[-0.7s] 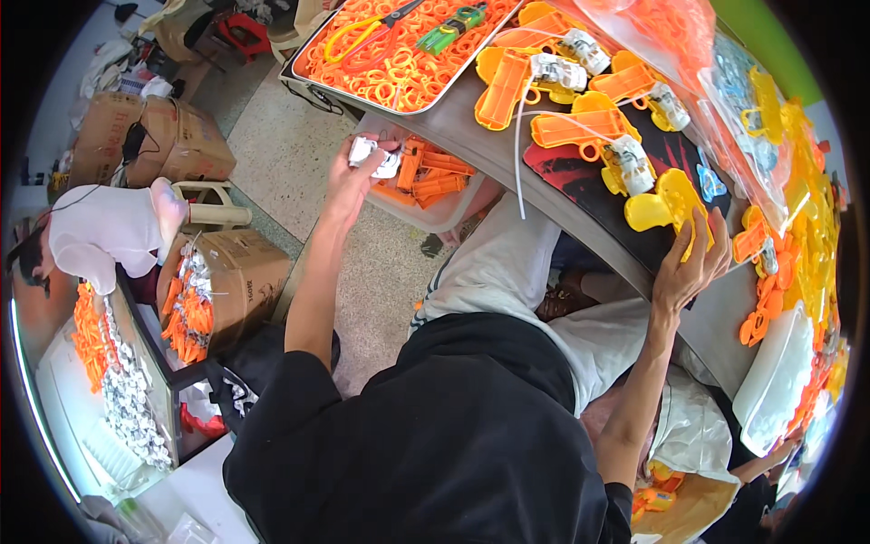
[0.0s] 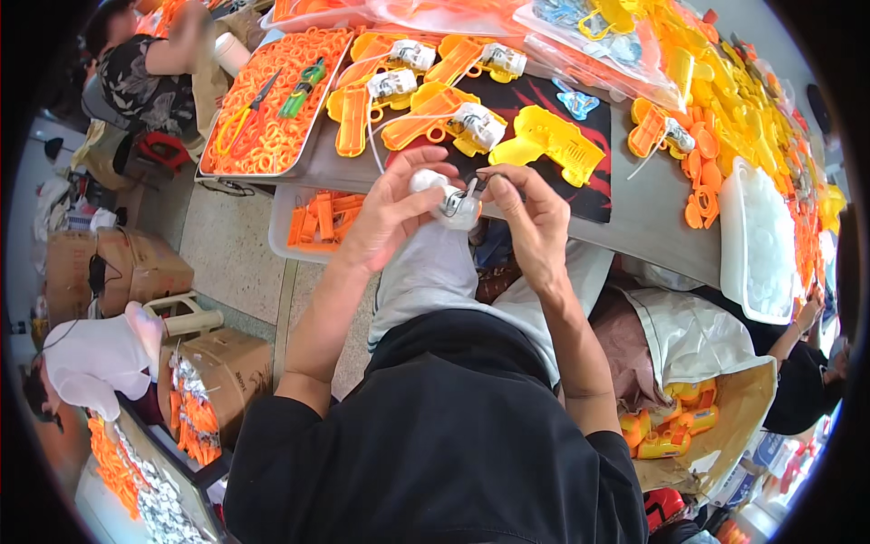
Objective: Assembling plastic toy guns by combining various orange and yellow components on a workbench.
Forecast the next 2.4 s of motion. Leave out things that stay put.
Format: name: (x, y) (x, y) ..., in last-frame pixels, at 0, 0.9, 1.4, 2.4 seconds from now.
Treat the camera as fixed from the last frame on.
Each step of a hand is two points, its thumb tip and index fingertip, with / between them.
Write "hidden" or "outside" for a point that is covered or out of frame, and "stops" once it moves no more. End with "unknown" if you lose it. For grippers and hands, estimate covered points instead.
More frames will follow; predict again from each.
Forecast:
white toy gun mechanism with orange grip and tube: (450, 203) (527, 185) (582, 193) (642, 169)
left hand: (439, 181)/(439, 156) (517, 159)/(515, 148) (520, 301)/(536, 314) (550, 147)/(551, 123)
right hand: (488, 185)/(479, 175) (587, 150)/(567, 151) (650, 162)/(626, 160) (593, 169)/(594, 168)

